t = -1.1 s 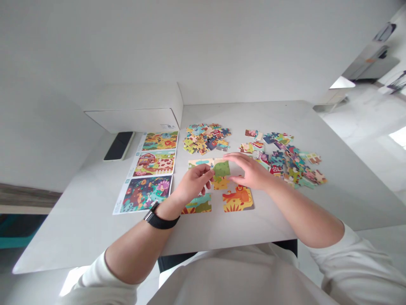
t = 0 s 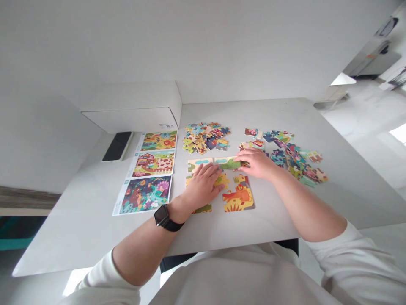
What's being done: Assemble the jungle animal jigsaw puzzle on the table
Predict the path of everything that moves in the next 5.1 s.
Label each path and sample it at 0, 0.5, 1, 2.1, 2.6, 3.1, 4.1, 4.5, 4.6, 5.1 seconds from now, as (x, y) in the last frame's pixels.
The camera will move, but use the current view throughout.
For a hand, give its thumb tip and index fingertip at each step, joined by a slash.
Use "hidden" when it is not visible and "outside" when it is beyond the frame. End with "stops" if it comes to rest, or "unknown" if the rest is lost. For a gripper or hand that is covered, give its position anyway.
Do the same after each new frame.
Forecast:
tree trunk puzzle piece: (244, 164) (243, 164) (251, 159) hidden (252, 159) (252, 159) (252, 159) (248, 158) stops
yellow puzzle piece with green spots: (222, 181) (222, 181) (222, 181) (222, 181) (222, 181) (222, 181) (220, 182) (212, 184) stops
left hand: (222, 185)/(224, 172) (222, 184)/(223, 172) (222, 185)/(223, 172) (211, 179)/(212, 170) (202, 204)/(202, 193) (206, 188)/(206, 178) (215, 187)/(218, 183) (211, 181)/(209, 185) stops
right hand: (238, 168)/(232, 163) (238, 167)/(231, 163) (252, 161)/(241, 157) (241, 176)/(235, 170) (240, 207)/(238, 191) (235, 189)/(234, 180) (252, 164)/(248, 152) (251, 165)/(244, 152) stops

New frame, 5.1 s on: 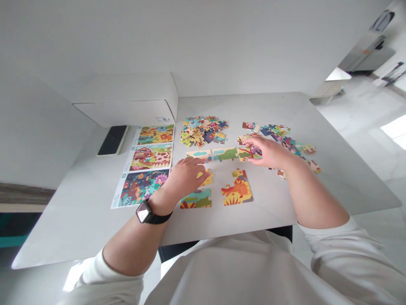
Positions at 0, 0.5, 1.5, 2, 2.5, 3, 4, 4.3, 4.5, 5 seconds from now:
tree trunk puzzle piece: (245, 153) (235, 163) stops
left hand: (208, 173)/(205, 177) (209, 174)/(209, 174) (211, 175)/(213, 173) (220, 186)/(226, 179) (224, 195)/(231, 187) (232, 208)/(242, 200) (231, 205)/(243, 198) (229, 205)/(242, 199) stops
right hand: (249, 160)/(241, 147) (240, 169)/(231, 157) (237, 170)/(227, 155) (239, 164)/(233, 160) (240, 164)/(234, 161) (239, 164)/(233, 161) (237, 166)/(229, 161) (238, 165)/(230, 162) (240, 163)/(230, 156) (238, 164)/(230, 158)

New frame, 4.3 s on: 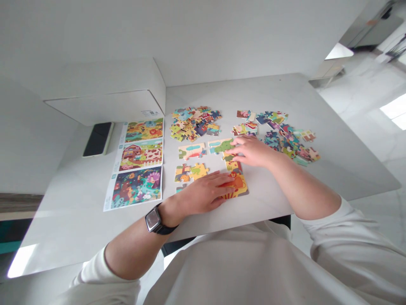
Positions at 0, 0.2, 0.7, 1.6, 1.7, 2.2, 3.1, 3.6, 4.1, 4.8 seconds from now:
left hand: (226, 199)/(238, 192) (226, 199)/(238, 193) (225, 200)/(236, 194) (189, 162)/(192, 154) (189, 162)/(192, 155) (189, 157)/(189, 153) (187, 164)/(186, 155) (177, 165)/(182, 163) (181, 171)/(181, 168) (189, 167)/(191, 160)
right hand: (233, 157)/(226, 154) (236, 155)/(225, 148) (234, 156)/(226, 151) (234, 156)/(226, 150) (233, 155)/(226, 150) (234, 153)/(227, 148) (231, 172)/(223, 153) (229, 166)/(222, 153) (230, 158)/(224, 152) (230, 157)/(224, 153)

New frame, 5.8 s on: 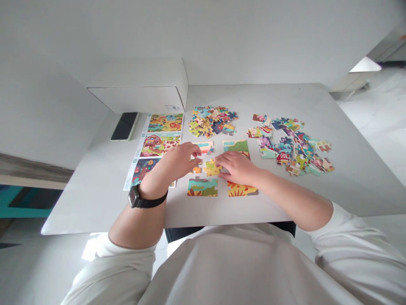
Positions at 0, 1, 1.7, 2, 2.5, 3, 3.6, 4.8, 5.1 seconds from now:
yellow puzzle piece with green spots: (213, 168) (224, 184) (224, 184) (226, 173) (222, 167) (221, 166) stops
left hand: (199, 158)/(200, 157) (206, 184)/(204, 182) (204, 184)/(201, 182) (196, 167)/(194, 167) (188, 164)/(188, 160) (187, 164)/(189, 159) (196, 164)/(191, 165) (194, 159)/(196, 156) (195, 165)/(198, 162)
right hand: (220, 174)/(216, 168) (231, 190)/(223, 184) (230, 190)/(223, 182) (231, 178)/(222, 167) (227, 174)/(220, 162) (226, 173)/(219, 162) stops

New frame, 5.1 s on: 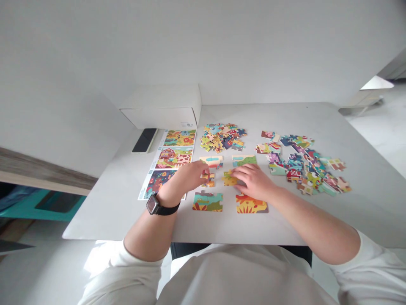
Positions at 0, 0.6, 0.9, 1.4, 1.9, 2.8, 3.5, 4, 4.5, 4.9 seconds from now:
left hand: (206, 178)/(208, 175) (195, 174)/(197, 170) (197, 185)/(196, 174) (208, 171)/(208, 165) (213, 173)/(215, 168) (214, 168)/(217, 165) (218, 170)/(218, 169) stops
right hand: (235, 185)/(229, 177) (236, 184)/(231, 177) (236, 184)/(230, 177) (243, 173)/(239, 169) (249, 168)/(242, 165) (250, 167)/(245, 163) (307, 154)/(302, 150) (312, 169)/(316, 165) (310, 153)/(309, 154) (310, 172)/(315, 170)

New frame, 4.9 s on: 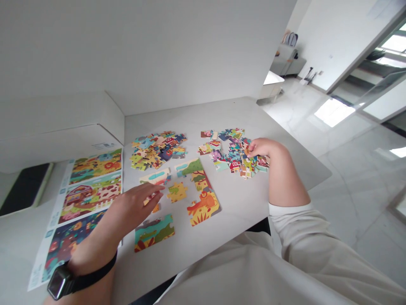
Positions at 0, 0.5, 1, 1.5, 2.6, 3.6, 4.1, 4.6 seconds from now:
giraffe and green foliage puzzle piece: hidden hidden hidden hidden (258, 149) (205, 154) (172, 183) (175, 192)
left hand: (161, 193)/(163, 190) (161, 194)/(163, 190) (160, 193)/(162, 189) (160, 194)/(162, 189) (160, 193)/(161, 189) (158, 191)/(163, 186) (169, 185)/(167, 184) (174, 190)/(174, 186)
right hand: (248, 159)/(251, 155) (243, 146)/(245, 146) (239, 145)/(238, 140) (241, 152)/(243, 150) (255, 158)/(256, 152) (207, 157)/(208, 149) (176, 188)/(180, 181) (175, 195)/(187, 192)

